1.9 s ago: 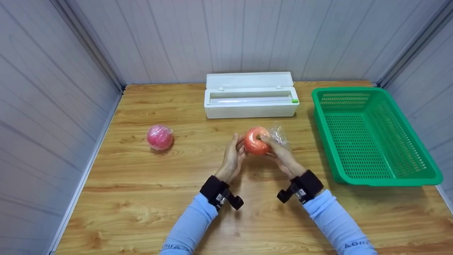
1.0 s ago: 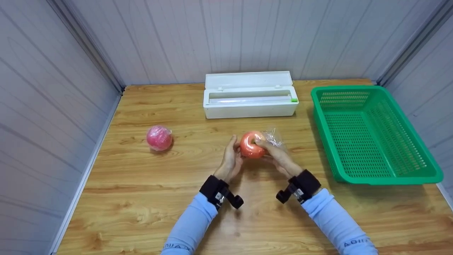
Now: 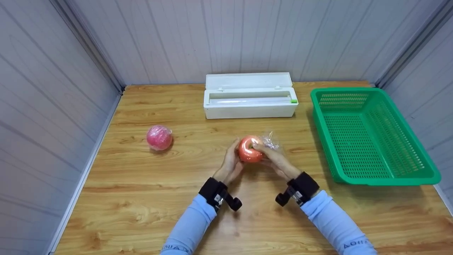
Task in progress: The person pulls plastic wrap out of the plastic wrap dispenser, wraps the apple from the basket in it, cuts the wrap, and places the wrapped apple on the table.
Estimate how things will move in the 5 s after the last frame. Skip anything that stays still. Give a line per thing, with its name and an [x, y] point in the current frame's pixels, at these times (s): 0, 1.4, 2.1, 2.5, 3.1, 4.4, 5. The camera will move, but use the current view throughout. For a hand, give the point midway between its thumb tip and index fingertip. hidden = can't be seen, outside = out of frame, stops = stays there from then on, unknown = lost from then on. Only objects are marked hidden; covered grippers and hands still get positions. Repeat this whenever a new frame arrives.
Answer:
red-orange apple: [251, 149] [244, 149] [236, 148] [238, 151] [239, 149] [238, 148] [239, 152]
sheet of clear plastic wrap: [268, 142] [263, 144] [258, 144] [256, 147] [262, 144] [261, 142] [265, 145]
left hand: [241, 137] [237, 140] [230, 139] [231, 143] [233, 141] [231, 142] [232, 146]
right hand: [252, 144] [269, 133] [274, 134] [261, 140] [270, 136] [278, 132] [277, 132]

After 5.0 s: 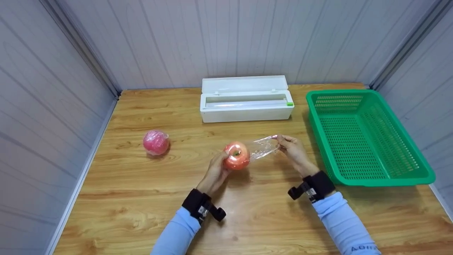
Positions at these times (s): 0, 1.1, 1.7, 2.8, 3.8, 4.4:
red-orange apple: [236, 156] [237, 158] [231, 151] [235, 156] [245, 157] [245, 159]
left hand: [229, 150] [231, 150] [224, 144] [229, 150] [238, 151] [237, 154]
right hand: [274, 135] [267, 148] [269, 148] [269, 145] [270, 139] [269, 144]

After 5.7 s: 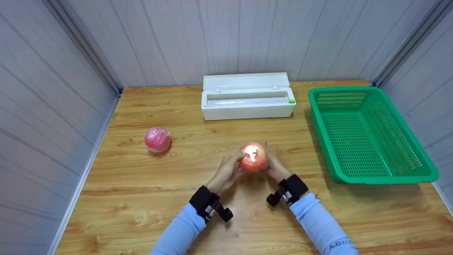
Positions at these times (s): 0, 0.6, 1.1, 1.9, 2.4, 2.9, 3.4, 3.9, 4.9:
red-orange apple: [253, 157] [249, 155] [251, 155] [253, 157] [252, 156] [252, 156] [250, 156] [248, 157] [244, 154]
sheet of clear plastic wrap: [255, 157] [249, 155] [251, 155] [253, 157] [252, 156] [252, 156] [250, 156] [248, 157] [244, 154]

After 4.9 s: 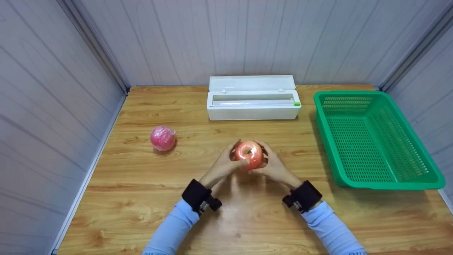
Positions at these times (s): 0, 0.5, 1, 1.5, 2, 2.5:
red-orange apple: [248, 154] [244, 154] [211, 145] [189, 139] stops
sheet of clear plastic wrap: [248, 154] [244, 154] [211, 145] [190, 138] stops
left hand: [244, 149] [242, 153] [212, 145] [188, 138] [184, 135] [183, 135]

